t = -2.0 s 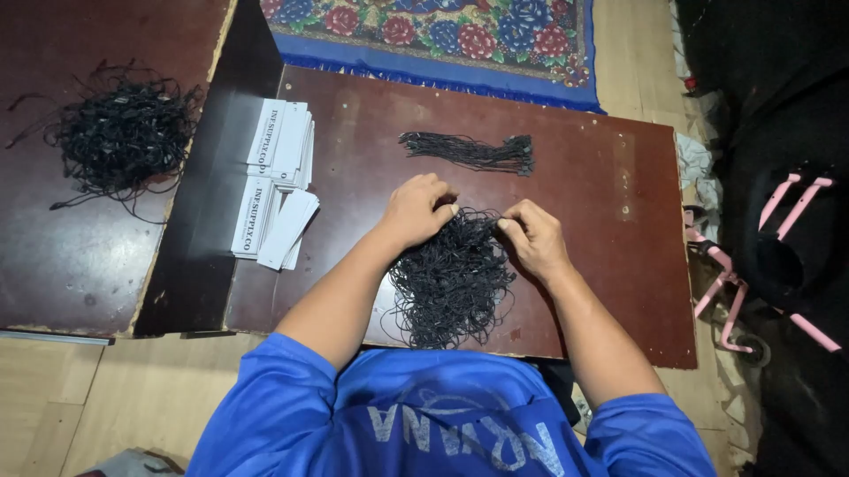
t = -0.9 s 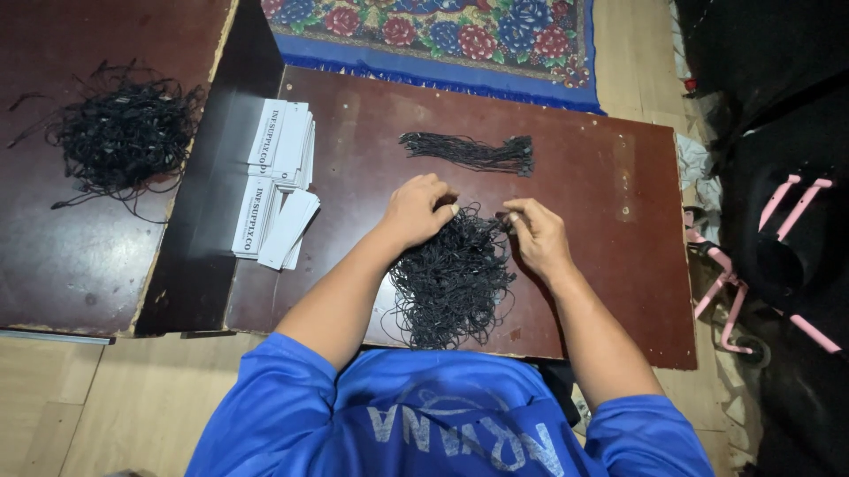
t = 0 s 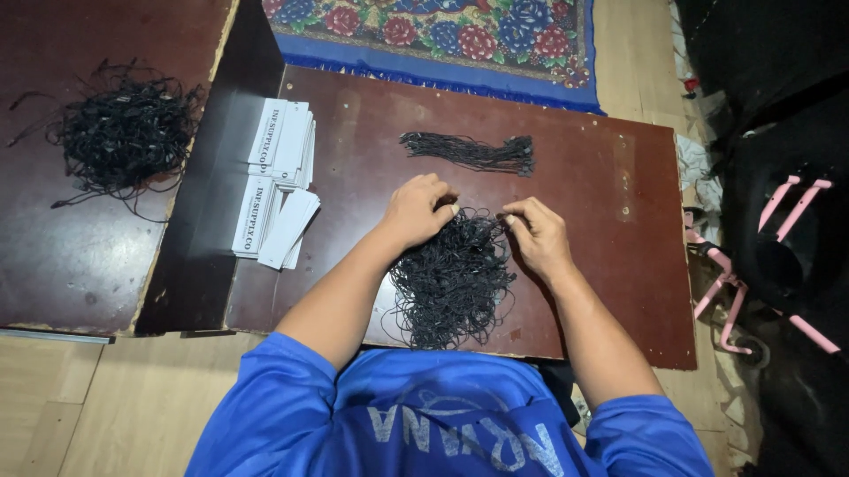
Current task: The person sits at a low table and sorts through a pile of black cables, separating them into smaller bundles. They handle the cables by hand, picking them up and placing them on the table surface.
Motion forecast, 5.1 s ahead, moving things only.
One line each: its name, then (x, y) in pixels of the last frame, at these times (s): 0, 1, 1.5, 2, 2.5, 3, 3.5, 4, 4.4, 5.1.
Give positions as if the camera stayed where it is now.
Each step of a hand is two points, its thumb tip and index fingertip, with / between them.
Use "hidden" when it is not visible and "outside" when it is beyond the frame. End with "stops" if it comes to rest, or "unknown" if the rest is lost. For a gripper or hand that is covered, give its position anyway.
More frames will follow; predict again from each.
thin black cable: (494, 217) (494, 211) (494, 211) (494, 211) (496, 211) (494, 210) (488, 218) (495, 210) (481, 187) (471, 185)
left hand: (454, 209)/(454, 199) (454, 209)/(452, 199) (454, 209)/(450, 200) (454, 208)/(454, 198) (453, 209)/(452, 198) (454, 210)/(454, 199) (483, 235)/(488, 194) (476, 216)/(478, 215) (436, 175)/(439, 180) (421, 174)/(411, 175)
right hand: (508, 215)/(503, 211) (515, 214)/(509, 206) (512, 213)/(508, 206) (517, 211)/(512, 205) (517, 213)/(515, 204) (514, 211)/(512, 205) (499, 223)/(498, 226) (517, 207)/(518, 207) (533, 200)/(532, 199) (527, 196)/(528, 193)

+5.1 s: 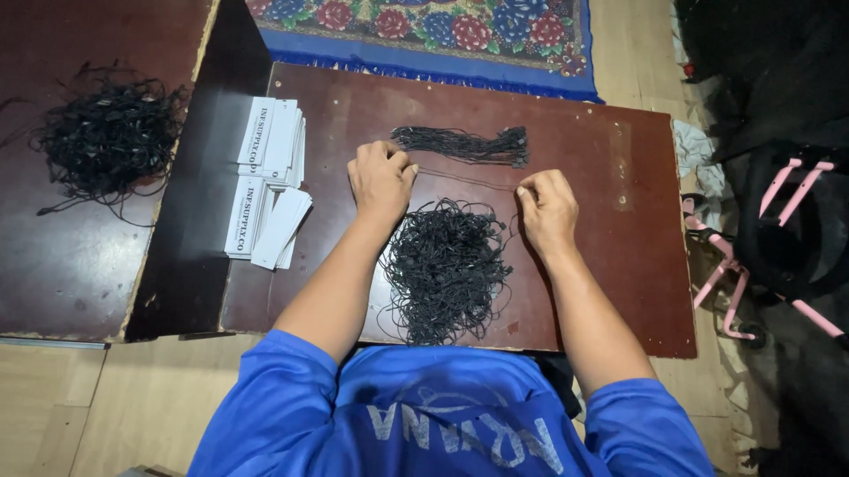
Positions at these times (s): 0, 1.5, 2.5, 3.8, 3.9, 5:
thin black cable: (466, 179) (461, 168) (460, 159) hidden hidden hidden
thin black cable: hidden hidden hidden (485, 210) (485, 207) (489, 185)
left hand: (415, 170)/(405, 170) (413, 179)/(405, 164) (436, 180)/(440, 160) (442, 199)/(436, 195) (443, 197)/(437, 193) (454, 187)/(459, 189)
right hand: (522, 188)/(523, 185) (510, 194)/(522, 175) (497, 204)/(499, 177) (500, 215)/(508, 212) (503, 210)/(510, 211) (532, 190)/(529, 185)

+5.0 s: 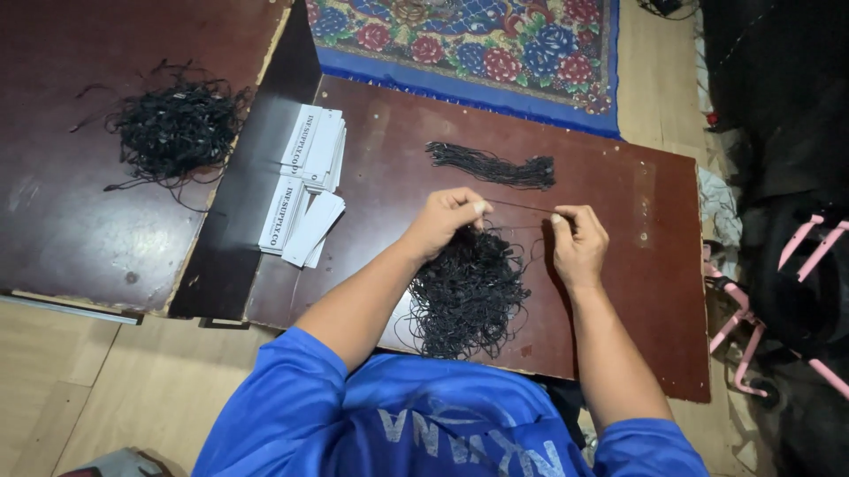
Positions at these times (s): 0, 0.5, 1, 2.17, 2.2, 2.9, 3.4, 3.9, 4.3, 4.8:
thin black cable: (517, 207) (496, 201) (493, 197) (488, 192) (488, 192) (490, 179) hidden hidden hidden hidden
left hand: (484, 204)/(489, 207) (447, 184)/(437, 185) (441, 181)/(431, 183) (441, 200)/(434, 185) (442, 199)/(434, 185) (454, 195)/(439, 167) (466, 203)/(467, 174) (469, 202)/(468, 183) (475, 216)/(465, 208) (470, 214)/(469, 205)
right hand: (558, 216)/(557, 210) (552, 217)/(551, 211) (547, 213)/(548, 209) (527, 218)/(542, 207) (527, 217)/(543, 207) (526, 216)/(541, 193) (515, 229)/(523, 197) (521, 238)/(518, 226) (511, 248)/(515, 241) (512, 247)/(519, 240)

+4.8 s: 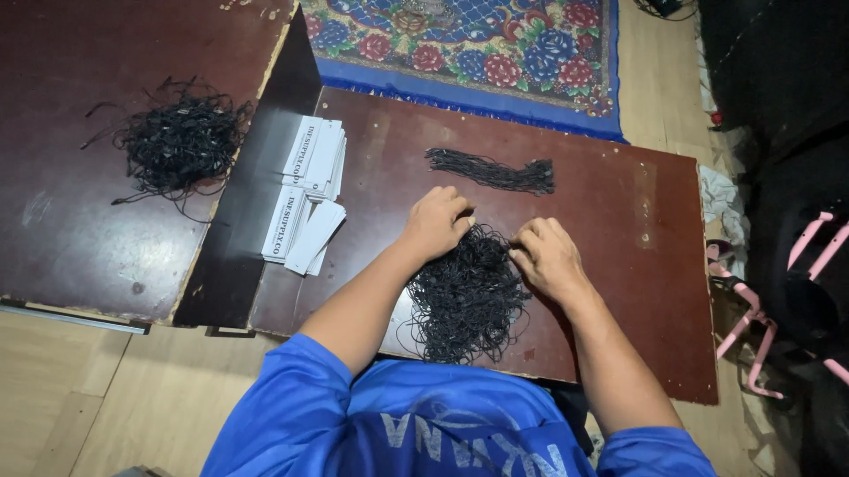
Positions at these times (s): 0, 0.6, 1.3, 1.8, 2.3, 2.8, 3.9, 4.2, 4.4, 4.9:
thin black cable: (504, 242) (506, 243) (505, 239) (505, 239) (504, 235) (507, 235) (514, 225) (508, 208) (502, 204) (493, 204)
left hand: (470, 220)/(468, 211) (470, 220)/(469, 210) (470, 219)/(470, 211) (470, 218)/(471, 209) (470, 219)/(471, 210) (469, 218)/(471, 208) (496, 232)/(501, 235) (468, 198)/(472, 201) (455, 189)/(458, 191) (438, 185)/(430, 186)
right hand: (512, 252)/(518, 245) (515, 249)/(520, 246) (519, 242)/(523, 237) (520, 241)/(525, 240) (530, 239)/(522, 235) (530, 235)/(524, 229) (542, 228)/(542, 226) (552, 223)/(552, 221) stops

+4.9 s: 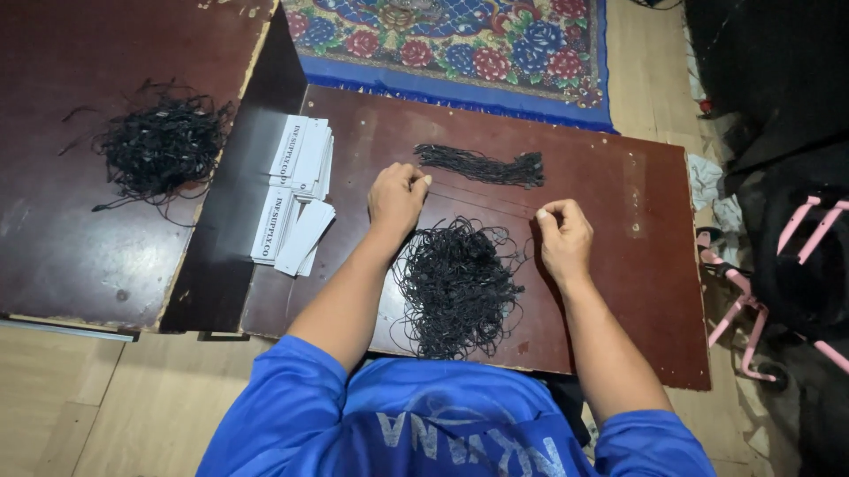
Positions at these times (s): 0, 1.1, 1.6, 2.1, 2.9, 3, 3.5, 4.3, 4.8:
thin black cable: (483, 199) (484, 199) (482, 190) (482, 188) (481, 187) (481, 187) (480, 182) hidden hidden
left hand: (427, 181)/(420, 182) (430, 191)/(436, 181) (434, 198)/(428, 177) (434, 197)/(428, 177) (435, 197)/(428, 174) (435, 198)/(428, 175) (438, 197)/(429, 172) (443, 201)/(441, 174) (446, 203)/(444, 178)
right hand: (544, 212)/(545, 211) (543, 216)/(536, 211) (527, 217)/(533, 203) (507, 217)/(522, 193) (521, 216)/(531, 205) (522, 216)/(533, 201) (514, 217)/(533, 190) (506, 234)/(508, 228) (499, 241)/(494, 229)

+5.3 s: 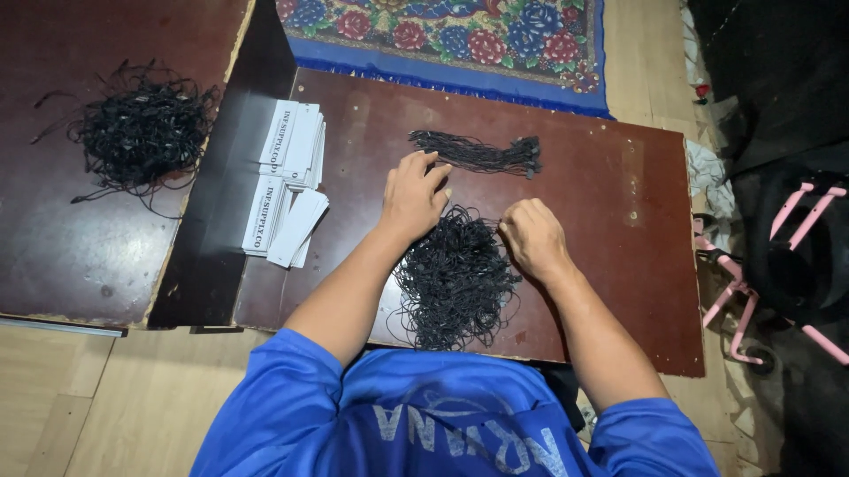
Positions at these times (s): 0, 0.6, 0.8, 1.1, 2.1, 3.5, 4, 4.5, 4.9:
thin black cable: (492, 225) (494, 221) (496, 222) (500, 219) (500, 223) (476, 177) stops
left hand: (446, 193)/(447, 172) (446, 192)/(447, 173) (446, 191)/(445, 177) (446, 192)/(446, 178) (500, 248)/(507, 223) (429, 188)/(427, 170) unknown
right hand: (501, 223)/(507, 224) (509, 220)/(509, 213) (515, 223)/(508, 217) (521, 216)/(512, 208) (507, 220)/(509, 219) (525, 202)/(528, 190) (527, 200)/(529, 183) (526, 213)/(523, 205) (503, 241)/(512, 233)

